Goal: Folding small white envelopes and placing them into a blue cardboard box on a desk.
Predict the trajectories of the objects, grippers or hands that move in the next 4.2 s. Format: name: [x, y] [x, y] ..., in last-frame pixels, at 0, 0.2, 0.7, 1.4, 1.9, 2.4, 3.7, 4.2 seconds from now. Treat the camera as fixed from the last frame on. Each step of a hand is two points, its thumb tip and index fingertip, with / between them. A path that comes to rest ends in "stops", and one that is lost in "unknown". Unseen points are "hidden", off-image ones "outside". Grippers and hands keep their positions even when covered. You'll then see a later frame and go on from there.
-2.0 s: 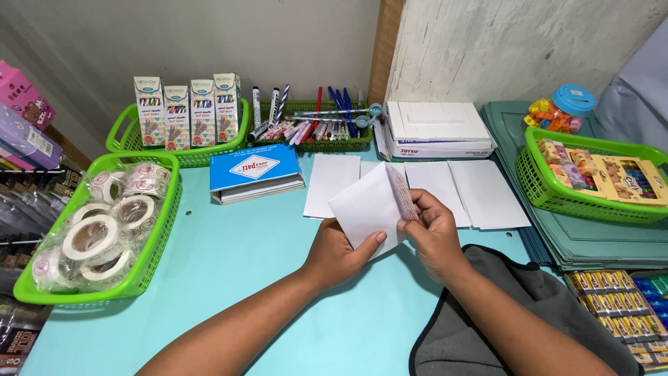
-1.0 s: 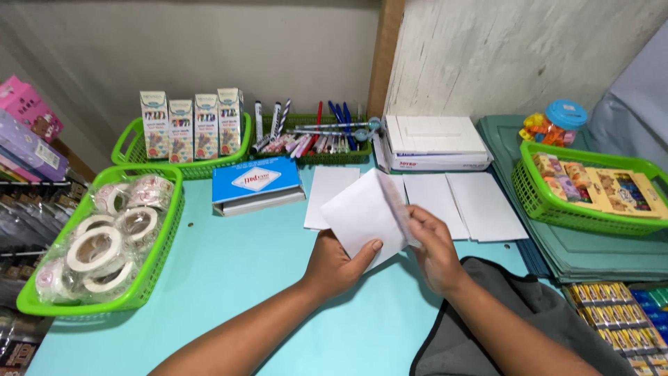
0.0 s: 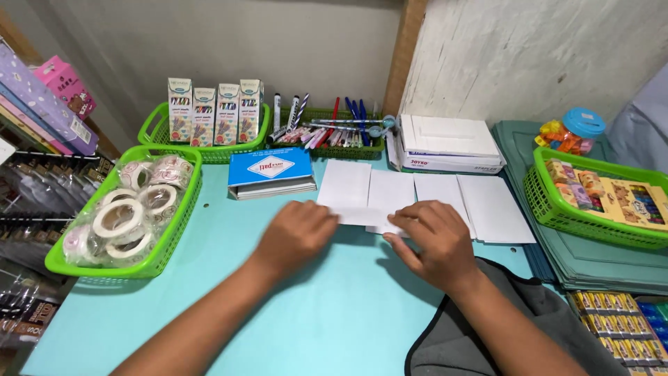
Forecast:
small white envelope: [360, 217] [286, 195] [290, 193] [285, 185] hidden hidden hidden hidden
small white envelope: [391, 191] [391, 191] [391, 191] [391, 191] [393, 196] [413, 198] [373, 198] [365, 200]
left hand: [326, 229]/[332, 218] [274, 213]/[275, 207] [285, 206]/[287, 200] [273, 197]/[273, 198] [299, 203]/[296, 187] [375, 225]/[361, 182] [360, 211]/[360, 194] [357, 209]/[355, 190]
right hand: [388, 236]/[392, 220] [402, 221]/[407, 213] [403, 218]/[404, 213] [402, 220]/[402, 217] [395, 238]/[397, 207] [431, 202]/[426, 203] [403, 212]/[400, 199] [408, 206]/[394, 204]

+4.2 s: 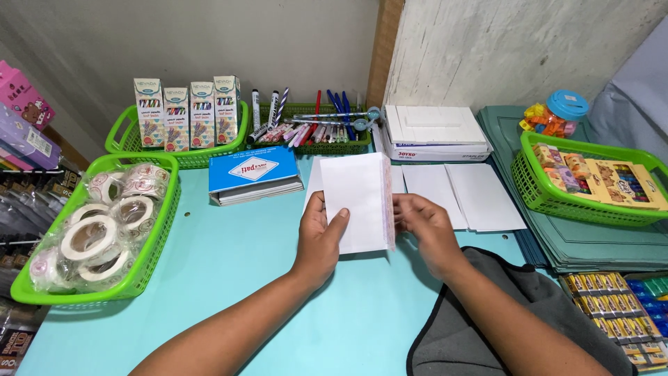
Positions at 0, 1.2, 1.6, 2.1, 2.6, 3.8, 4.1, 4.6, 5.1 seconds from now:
small white envelope: [356, 204] [279, 208] [269, 197] [270, 195] [267, 190] hidden hidden hidden hidden
small white envelope: hidden [381, 198] [381, 198] [381, 198] [381, 198] [384, 201] [397, 188] [372, 221] [362, 221]
left hand: [348, 211]/[344, 191] [268, 231]/[272, 222] [255, 213]/[257, 212] [258, 208]/[257, 207] [249, 201]/[249, 205] [310, 242]/[310, 226] [348, 239]/[338, 199] [352, 222]/[358, 222] [362, 230]/[360, 206]
right hand: [401, 205]/[385, 203] [402, 213]/[404, 211] [398, 213]/[400, 211] [396, 216]/[395, 214] [394, 218]/[394, 214] [393, 222]/[392, 217] [444, 192]/[430, 190] [418, 195]/[405, 196] [380, 228]/[382, 201]

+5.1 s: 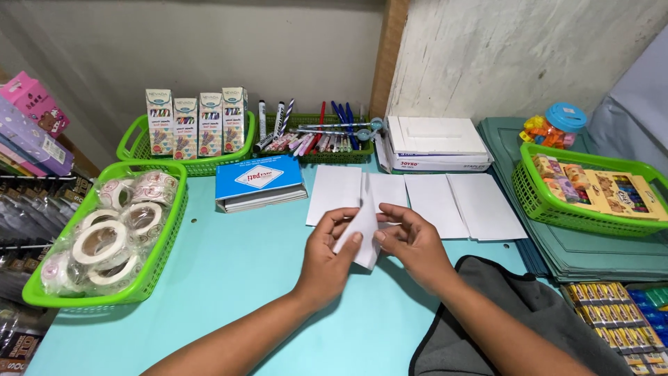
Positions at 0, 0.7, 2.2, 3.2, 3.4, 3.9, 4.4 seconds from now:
small white envelope: [361, 228] [357, 231] [300, 202] [280, 198] [280, 199] [268, 210] [283, 201]
left hand: [361, 236]/[359, 213] [353, 232]/[359, 224] [292, 215]/[294, 203] [270, 209]/[266, 211] [265, 208]/[262, 210] [282, 217]/[279, 211] [278, 207]/[280, 199]
right hand: [379, 235]/[381, 208] [396, 224]/[389, 200] [402, 222]/[403, 218] [395, 220]/[397, 216] [395, 221]/[397, 217] stops

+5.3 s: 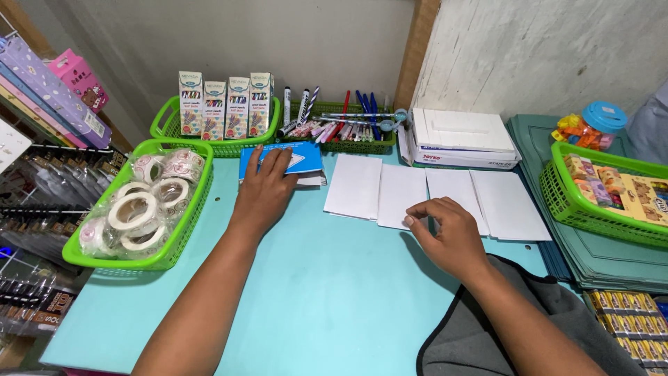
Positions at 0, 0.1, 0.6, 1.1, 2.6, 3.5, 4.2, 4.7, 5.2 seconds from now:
small white envelope: [402, 194] [402, 194] [402, 194] [401, 194] [378, 214] [376, 224] [368, 206] [373, 223] [285, 179]
left hand: [287, 184]/[290, 178] [289, 181]/[287, 178] [296, 186]/[299, 180] [338, 223]/[342, 203] [374, 229]/[378, 250] [374, 233]/[377, 252] [361, 215]/[371, 218] [360, 234]/[374, 212] [265, 185]/[269, 183]
right hand: [408, 221]/[411, 217] [407, 221]/[410, 218] [407, 224]/[407, 217] [403, 240]/[398, 210] [383, 245]/[399, 209] [403, 222]/[392, 205] [399, 226]/[397, 224] [388, 235]/[389, 229] [404, 218]/[408, 211]

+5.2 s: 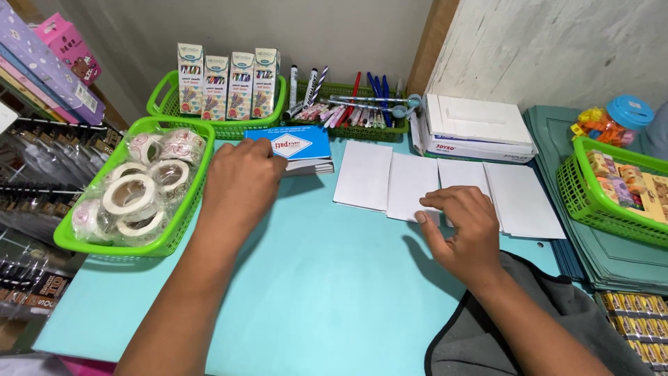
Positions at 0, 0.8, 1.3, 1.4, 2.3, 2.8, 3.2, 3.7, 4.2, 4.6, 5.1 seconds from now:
small white envelope: [292, 165] [310, 159] [316, 175] [316, 175] [306, 173] [298, 171] [306, 170] [306, 167] [305, 167] hidden hidden
small white envelope: [363, 174] [363, 174] [363, 174] [363, 174] [363, 174] [363, 174] [363, 174] [363, 174] [363, 174] [363, 174] [377, 193]
left hand: [270, 171]/[275, 168] [290, 173]/[289, 176] [292, 191]/[293, 194] [291, 192]/[291, 193] [290, 186]/[289, 186] [296, 189]/[302, 175] [296, 183]/[305, 167] [284, 164]/[285, 166] [300, 180]/[297, 179] [357, 218]/[358, 184] [344, 186]/[346, 182]
right hand: [419, 213]/[424, 206] [425, 209]/[428, 203] [422, 210]/[425, 204] [423, 210]/[425, 206] [422, 210]/[423, 207] [418, 214]/[421, 211] [417, 215]/[419, 213] [416, 214]/[417, 210] [417, 213]/[419, 209] [409, 222]/[410, 213] [408, 228]/[413, 199]

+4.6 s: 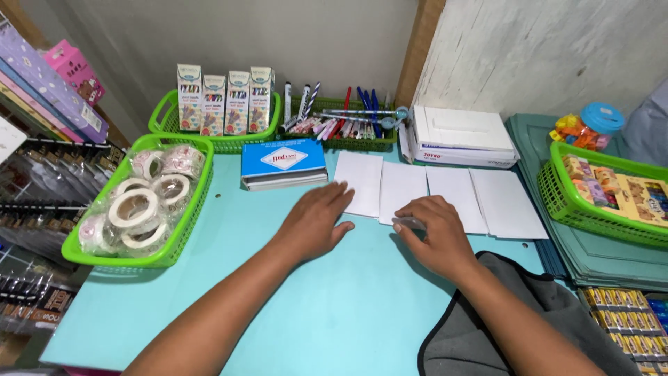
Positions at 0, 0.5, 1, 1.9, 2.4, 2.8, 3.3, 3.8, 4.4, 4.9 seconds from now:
small white envelope: [358, 183] [357, 193] [374, 216] [374, 230] [371, 223] [364, 218] [366, 224] [293, 186] [300, 182] [305, 183]
left hand: [350, 226]/[349, 193] [335, 195]/[337, 191] [344, 195]/[342, 177] [368, 233]/[385, 238] [352, 210]/[367, 215] [349, 206]/[364, 212] [371, 236]/[386, 214] [280, 196]/[279, 191] [294, 193]/[295, 195] [294, 199]/[294, 199]
right hand: [399, 227]/[399, 219] [397, 232]/[400, 206] [399, 223]/[393, 223] [374, 250]/[400, 240] [402, 222]/[383, 236] [396, 232]/[387, 236] [402, 232]/[402, 227] [417, 214]/[418, 214] [413, 215]/[415, 213] [408, 219]/[411, 217]

